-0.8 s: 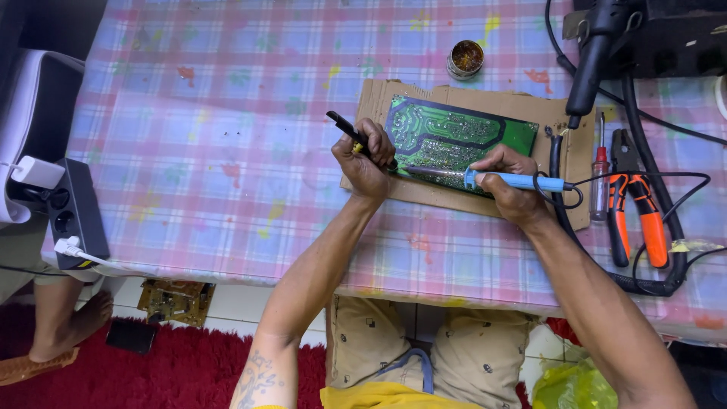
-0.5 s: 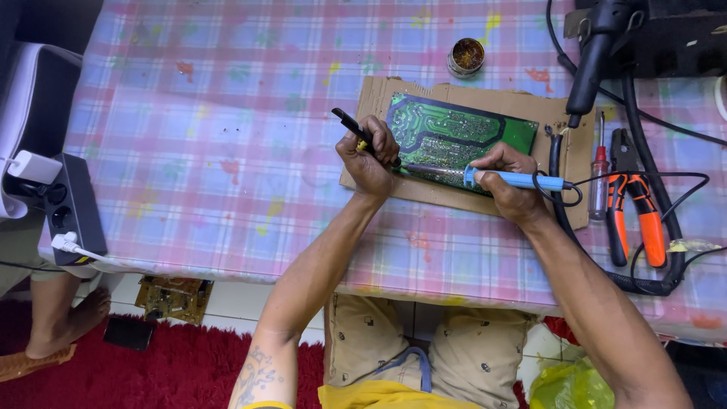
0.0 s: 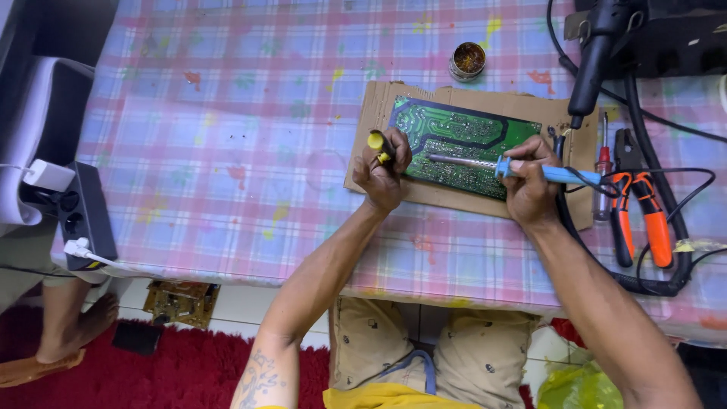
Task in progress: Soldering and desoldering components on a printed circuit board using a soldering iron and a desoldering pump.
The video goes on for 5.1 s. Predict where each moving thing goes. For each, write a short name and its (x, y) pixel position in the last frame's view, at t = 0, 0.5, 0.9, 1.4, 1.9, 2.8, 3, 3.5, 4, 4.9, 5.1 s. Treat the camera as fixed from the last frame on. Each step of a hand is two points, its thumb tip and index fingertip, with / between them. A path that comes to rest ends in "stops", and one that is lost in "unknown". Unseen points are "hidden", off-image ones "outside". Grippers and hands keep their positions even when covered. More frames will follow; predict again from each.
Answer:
blue soldering iron: (520, 169) (506, 171) (497, 173) (495, 171) (496, 171) (479, 198) stops
black and yellow desoldering pump: (382, 150) (356, 132) (354, 130) (360, 146) (359, 141) (356, 131) (357, 131) (357, 131) (358, 132) (366, 134) (369, 139)
left hand: (357, 157)/(400, 161) (359, 131)/(375, 133) (376, 111)/(387, 111) (330, 170)/(379, 144) (332, 163)/(379, 154) (333, 130)/(377, 136) (335, 131)/(379, 137) (335, 130)/(380, 138) (338, 128)/(383, 137) (340, 132)/(386, 139) (338, 131)/(389, 145)
right hand: (514, 161)/(509, 155) (495, 163)/(491, 156) (487, 163)/(483, 155) (484, 163)/(481, 155) (487, 162)/(482, 155) (459, 195)/(468, 185) stops

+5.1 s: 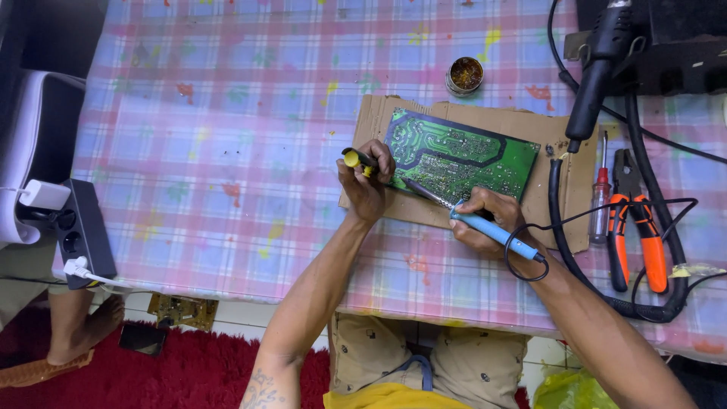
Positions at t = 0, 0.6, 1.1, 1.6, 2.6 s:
blue soldering iron: (475, 220) (471, 218) (471, 217) (508, 204) (505, 177)
black and yellow desoldering pump: (363, 165) (355, 164) (359, 151) (369, 166) (376, 131)
left hand: (331, 159)/(384, 169) (322, 165)/(373, 172) (345, 145)/(371, 160) (333, 176)/(389, 174) (385, 150)/(385, 155)
right hand: (452, 217)/(460, 210) (451, 214)/(457, 207) (452, 214)/(459, 205) (494, 193)/(497, 189) (506, 186)/(508, 162)

